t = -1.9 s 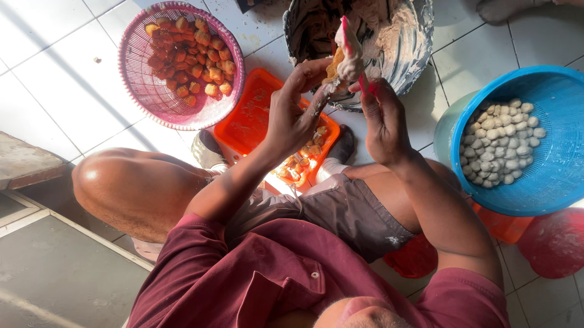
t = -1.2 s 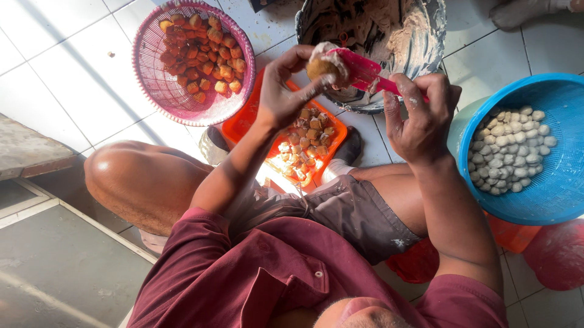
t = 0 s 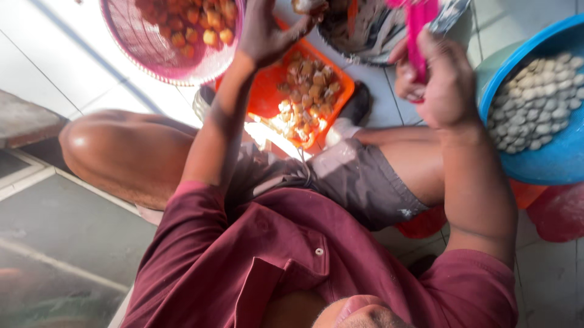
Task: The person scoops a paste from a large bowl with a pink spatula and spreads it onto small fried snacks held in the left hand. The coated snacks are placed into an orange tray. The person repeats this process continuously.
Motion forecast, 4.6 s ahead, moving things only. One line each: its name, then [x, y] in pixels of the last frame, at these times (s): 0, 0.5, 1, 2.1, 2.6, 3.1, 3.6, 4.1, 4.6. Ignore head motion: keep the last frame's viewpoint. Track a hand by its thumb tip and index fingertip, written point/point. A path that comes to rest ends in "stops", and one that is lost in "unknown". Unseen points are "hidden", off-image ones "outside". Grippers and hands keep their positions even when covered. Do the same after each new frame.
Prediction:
pink spatula: [417, 32] [423, 44] [430, 16] outside outside outside [410, 9] [394, 21] [362, 40]
golden fried snack: hidden hidden hidden [364, 40] [366, 52] outside [352, 2] [338, 3] outside
right hand: [429, 32]/[399, 64] [441, 36]/[410, 72] [445, 27]/[415, 59] [366, 56]/[379, 46] [380, 51]/[383, 44] [385, 42]/[361, 45] [417, 28]/[426, 11] [411, 39]/[422, 20] [385, 52]/[389, 34]

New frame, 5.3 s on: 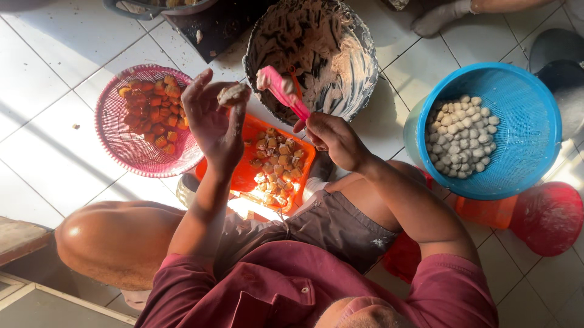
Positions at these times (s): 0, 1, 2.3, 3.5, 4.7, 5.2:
pink spatula: [290, 98] [304, 94] [329, 87] [338, 45] [364, 37] [362, 34]
golden fried snack: [233, 94] [262, 146] hidden hidden hidden hidden
golden fried snack: hidden hidden hidden [179, 119] [256, 93] [274, 104]
left hand: [242, 101]/[209, 75] [273, 149]/[272, 130] [206, 128]/[177, 118] [176, 110]/[176, 117] [252, 90]/[256, 91] [274, 103]/[272, 106]
right hand: [311, 121]/[297, 133] [320, 113]/[303, 130] [326, 88]/[321, 89] [332, 46]/[330, 47] [362, 52]/[362, 60] [375, 46]/[359, 68]

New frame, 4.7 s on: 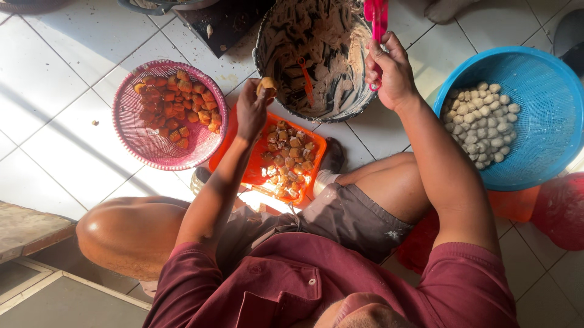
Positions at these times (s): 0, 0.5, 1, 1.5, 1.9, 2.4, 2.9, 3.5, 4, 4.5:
pink spatula: [377, 27] [375, 24] [367, 33] [377, 25] [354, 27] [356, 33] [336, 51] [360, 42] [345, 53] [349, 44]
golden fried snack: [267, 87] [286, 97] [293, 106] [291, 106] [323, 68] [333, 75] [289, 38] [318, 39] [282, 35] [277, 35]
left hand: [264, 84]/[267, 85] [286, 96]/[283, 100] [293, 105]/[286, 108] [292, 104]/[288, 109] [320, 70]/[316, 76] [317, 76]/[323, 72] [292, 41]/[284, 23] [314, 69]/[289, 14] [293, 47]/[274, 11] [284, 46]/[276, 16]
right hand: [375, 42]/[375, 50] [388, 36]/[372, 58] [370, 43]/[366, 64] [379, 34]/[371, 56] [333, 68]/[342, 61] [341, 68]/[345, 68] [349, 62]/[330, 75] [367, 56]/[368, 33] [358, 68]/[359, 48] [359, 58]/[337, 72]

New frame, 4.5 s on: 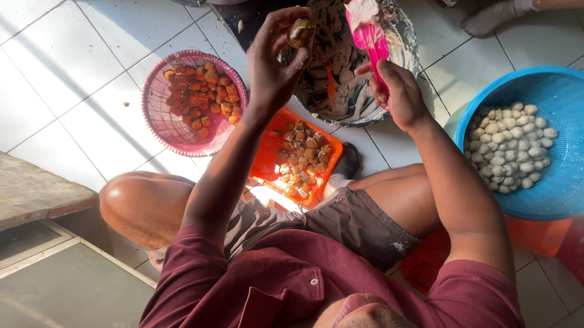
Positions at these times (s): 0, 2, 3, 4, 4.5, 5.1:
pink spatula: [374, 47] [390, 66] [378, 48] [366, 49] [325, 58] [337, 67]
golden fried snack: hidden hidden [209, 103] [338, 104] [310, 62] [299, 65]
right hand: [383, 62]/[359, 74] [395, 72]/[381, 91] [382, 63]/[366, 76] [348, 91]/[352, 90] [345, 84]/[332, 89] [350, 79]/[354, 64]

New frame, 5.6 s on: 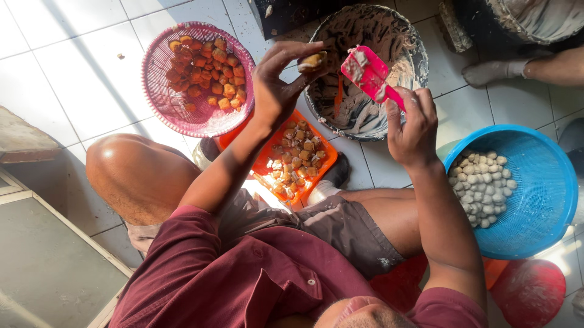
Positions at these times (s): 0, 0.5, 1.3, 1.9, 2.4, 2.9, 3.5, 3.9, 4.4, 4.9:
pink spatula: [377, 82] [382, 71] [404, 114] [361, 105] [354, 90] [367, 78] [450, 46] [447, 84] [421, 77] [435, 64]
left hand: [320, 73]/[314, 45] [318, 82]/[318, 64] [299, 102]/[292, 90] [322, 110]/[302, 87] [314, 125]/[302, 104] [315, 121]/[302, 101] [250, 83]/[246, 80] [233, 89]/[220, 84] unknown
right hand: [388, 100]/[392, 88] [393, 97]/[388, 94] [406, 95]/[399, 108] [359, 105]/[354, 109] [357, 73]/[353, 74] [374, 58]/[371, 59] [447, 62]/[441, 67] [447, 107]/[442, 109] [427, 96]/[421, 100] [426, 91]/[424, 95]

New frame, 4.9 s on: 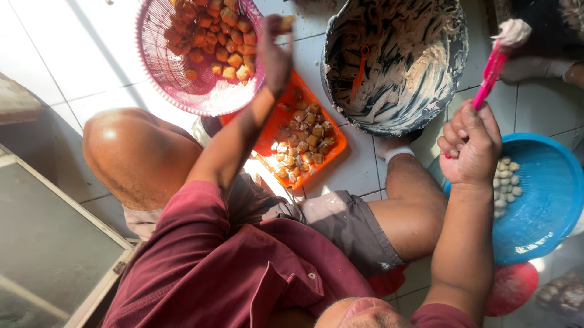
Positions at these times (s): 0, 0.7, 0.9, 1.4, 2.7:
pink spatula: [489, 75] [444, 109] [455, 107] [436, 106] [390, 124]
golden fried snack: [285, 24] [399, 125] [401, 130] [384, 102] [358, 82]
left hand: [293, 26]/[283, 10] [396, 132]/[402, 113] [392, 126]/[404, 111] [375, 94]/[379, 96] [355, 84]/[382, 55]
right hand: [469, 106]/[465, 110] [398, 141]/[418, 130] [407, 144]/[425, 130] [417, 141]/[411, 135] [410, 141]/[415, 130]

